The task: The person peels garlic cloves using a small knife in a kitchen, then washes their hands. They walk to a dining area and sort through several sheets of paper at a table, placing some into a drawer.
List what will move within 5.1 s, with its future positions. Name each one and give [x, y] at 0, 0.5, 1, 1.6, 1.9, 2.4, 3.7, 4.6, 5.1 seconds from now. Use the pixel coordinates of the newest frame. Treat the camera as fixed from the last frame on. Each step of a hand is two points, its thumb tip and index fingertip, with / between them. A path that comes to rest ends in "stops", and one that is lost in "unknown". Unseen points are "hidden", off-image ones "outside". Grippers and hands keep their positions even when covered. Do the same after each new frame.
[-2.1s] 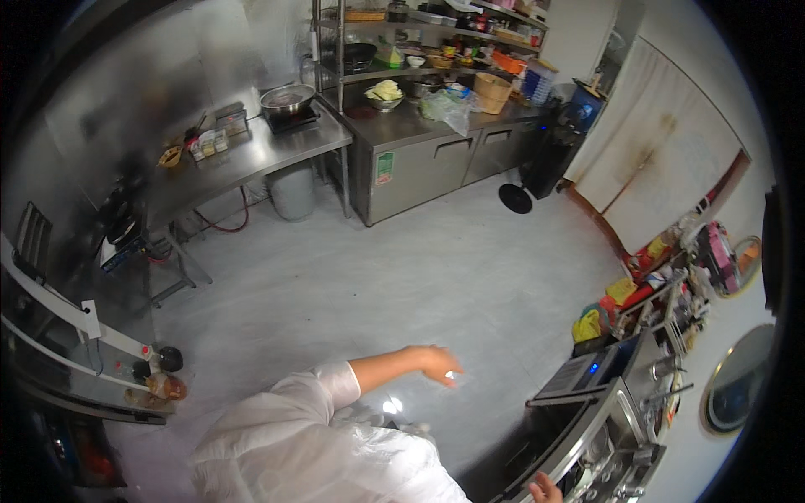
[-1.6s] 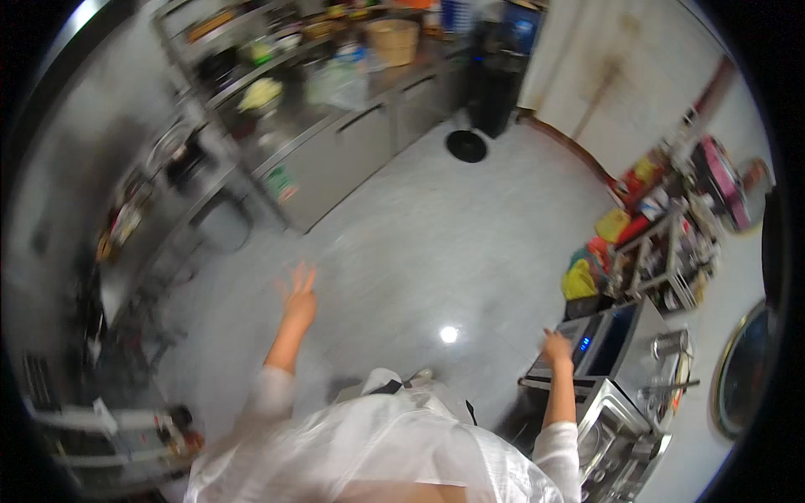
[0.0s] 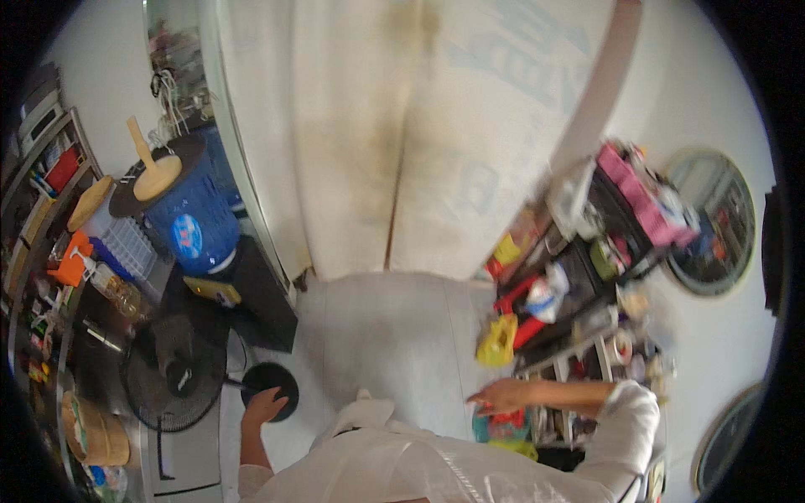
white curtain panel: [333, 138] [333, 138] [302, 163] hidden hidden hidden hidden hidden hidden
white curtain panel: [484, 132] [484, 132] [446, 137] hidden hidden hidden hidden hidden hidden
left hand: [287, 399]/[278, 387] [393, 105]/[389, 93] [343, 42]/[329, 29] [352, 52]/[353, 50] [355, 60]/[353, 59] [348, 63]/[346, 63] [391, 49]/[390, 51] [361, 50]/[356, 51] [385, 40]/[385, 40]
right hand: [477, 415]/[464, 400] [419, 139]/[420, 126] [451, 52]/[453, 49] [421, 83]/[420, 84] [406, 90]/[407, 90] [399, 70]/[398, 71] [406, 55]/[406, 56] [399, 39]/[396, 39] [402, 53]/[403, 56]

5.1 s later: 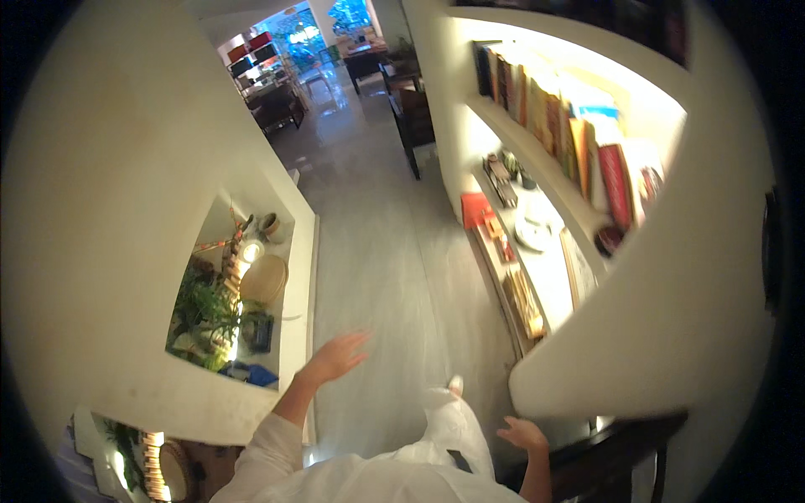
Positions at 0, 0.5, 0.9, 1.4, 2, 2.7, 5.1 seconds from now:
left hand: [360, 363]/[361, 343] [303, 338]/[293, 339] [362, 157]/[361, 151] [335, 159]/[333, 164] [330, 101]/[328, 101] [315, 109]/[313, 112] [265, 100]/[262, 101]
right hand: [496, 434]/[504, 425] [409, 199]/[419, 204] [425, 186]/[429, 181] [375, 111]/[377, 114] [369, 99]/[371, 100] [364, 107]/[364, 108] [299, 95]/[299, 96]

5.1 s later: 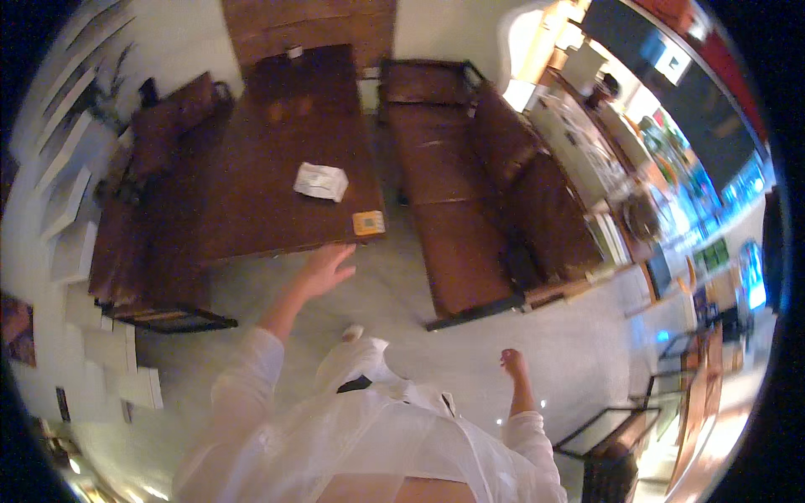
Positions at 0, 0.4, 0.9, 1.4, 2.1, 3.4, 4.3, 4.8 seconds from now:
white paper tissue: hidden hidden hidden hidden hidden [544, 358] [660, 362] [695, 353]
left hand: [354, 271]/[355, 250] [309, 190]/[305, 193] [307, 193]/[304, 195] [284, 174]/[284, 176] [358, 197]/[358, 189] [542, 392]/[543, 389] [686, 383]/[691, 376] [703, 332]/[701, 332]
right hand: [513, 352]/[509, 353] [441, 326]/[443, 328] [441, 404]/[436, 403] [434, 397]/[433, 396] [444, 425]/[442, 426] [551, 382]/[541, 366] [665, 382]/[666, 369] [700, 360]/[697, 354]

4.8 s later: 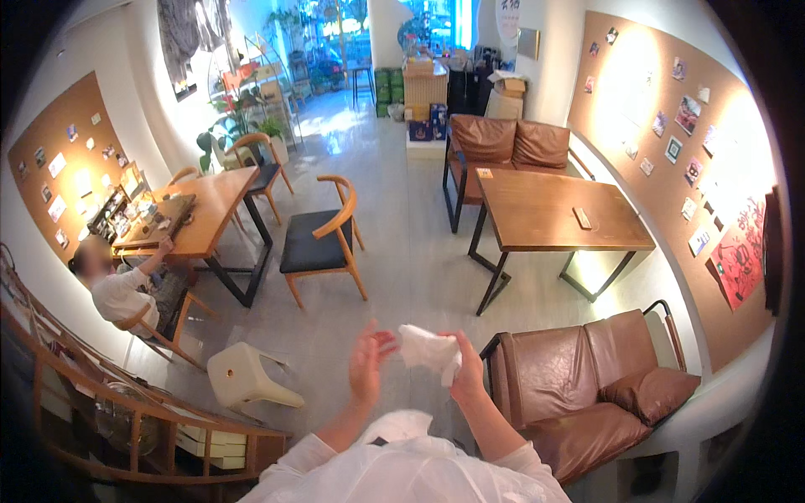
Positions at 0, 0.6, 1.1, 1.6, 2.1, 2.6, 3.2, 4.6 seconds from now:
white paper tissue: [429, 351] [450, 205] [474, 157] [426, 143] [433, 114] [371, 115] [442, 83] [469, 75]
left hand: [375, 345]/[384, 326] [436, 207]/[451, 215] [460, 147]/[470, 147] [412, 141]/[419, 137] [431, 108]/[437, 112] [365, 108]/[366, 110] [442, 79]/[443, 80] [470, 76]/[471, 76]
right hand: [454, 339]/[438, 337] [434, 222]/[442, 200] [461, 134]/[437, 130] [427, 121]/[413, 129] [447, 102]/[439, 108] [439, 95]/[437, 99] [472, 97]/[472, 101] [496, 107]/[495, 107]

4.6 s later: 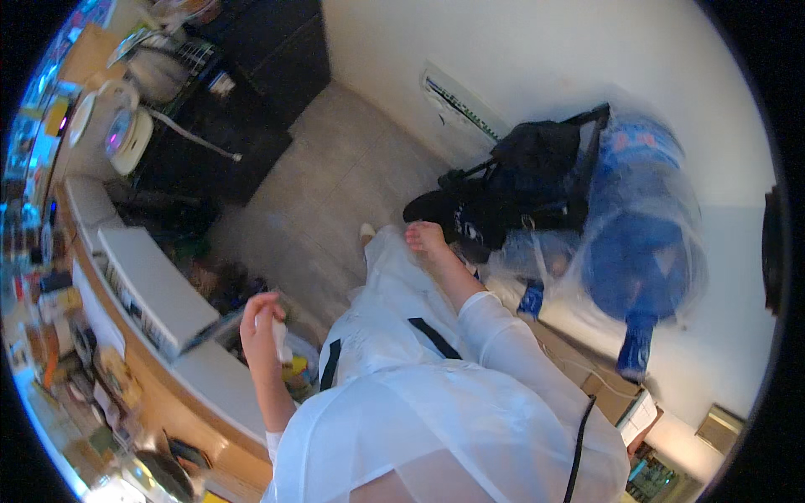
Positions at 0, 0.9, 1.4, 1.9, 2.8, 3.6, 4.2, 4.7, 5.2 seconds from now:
white paper tissue: [280, 340] [268, 307] [266, 305] [275, 306] [273, 305] [269, 275] [171, 239] [179, 367] [165, 383]
left hand: [272, 313]/[276, 305] [260, 287]/[264, 290] [258, 285]/[266, 291] [268, 289]/[271, 290] [264, 292]/[270, 292] [259, 263]/[266, 263] [153, 272]/[155, 235] [164, 362]/[153, 344] [160, 404]/[153, 391]
right hand: [416, 226]/[410, 227] [501, 150]/[498, 148] [515, 152]/[511, 147] [505, 154]/[500, 152] [507, 140]/[502, 136] [421, 167]/[424, 168] [146, 235]/[142, 296] [136, 372]/[144, 378] [130, 393]/[128, 399]

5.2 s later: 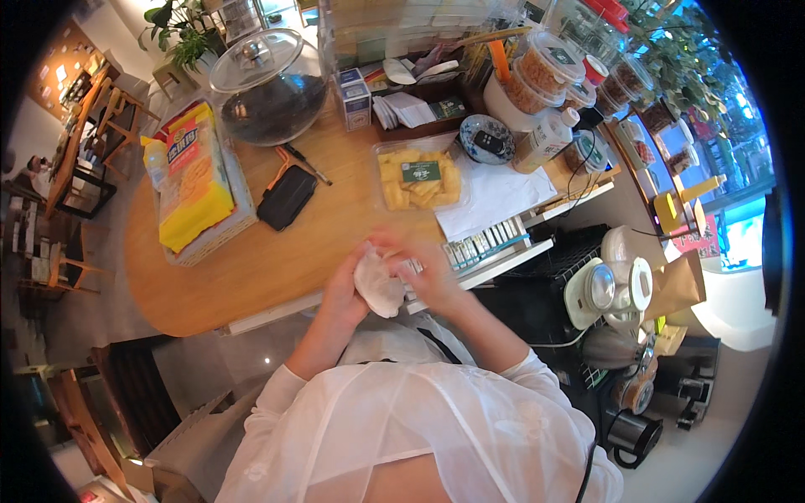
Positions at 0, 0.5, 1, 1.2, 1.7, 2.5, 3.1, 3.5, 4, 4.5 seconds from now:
white paper tissue: [379, 284] [368, 246] [349, 273] [341, 284] [321, 313] [313, 314] [299, 320] [294, 314] [286, 306] [293, 291]
clear plastic box of cut yellow fruit: [419, 177] [412, 175] [402, 209] [383, 226] [349, 223] [348, 232] stops
blue patterned dish with a car key: [485, 140] [485, 140] [485, 140] [485, 140] [485, 140] [472, 155] [410, 178] stops
plastic bottle of fruit tea: [543, 142] [543, 142] [543, 142] [543, 142] [543, 142] [543, 142] [543, 142] [544, 141] [541, 175] [543, 226]
left hand: [358, 248]/[376, 241] [370, 218]/[360, 205] [369, 262]/[356, 242] [349, 281]/[339, 260] [323, 278]/[314, 263] [318, 275]/[310, 262] [298, 282]/[290, 269] [273, 278]/[266, 270] [275, 259]/[279, 255] [288, 241]/[295, 240]
right hand: [400, 261]/[393, 233] [459, 195]/[458, 181] [456, 219]/[452, 206] [439, 240]/[435, 222] [402, 227]/[404, 215] [485, 181]/[483, 175] [429, 196]/[424, 192] [541, 146]/[574, 148] [554, 182]/[567, 166] [582, 229]/[558, 187]

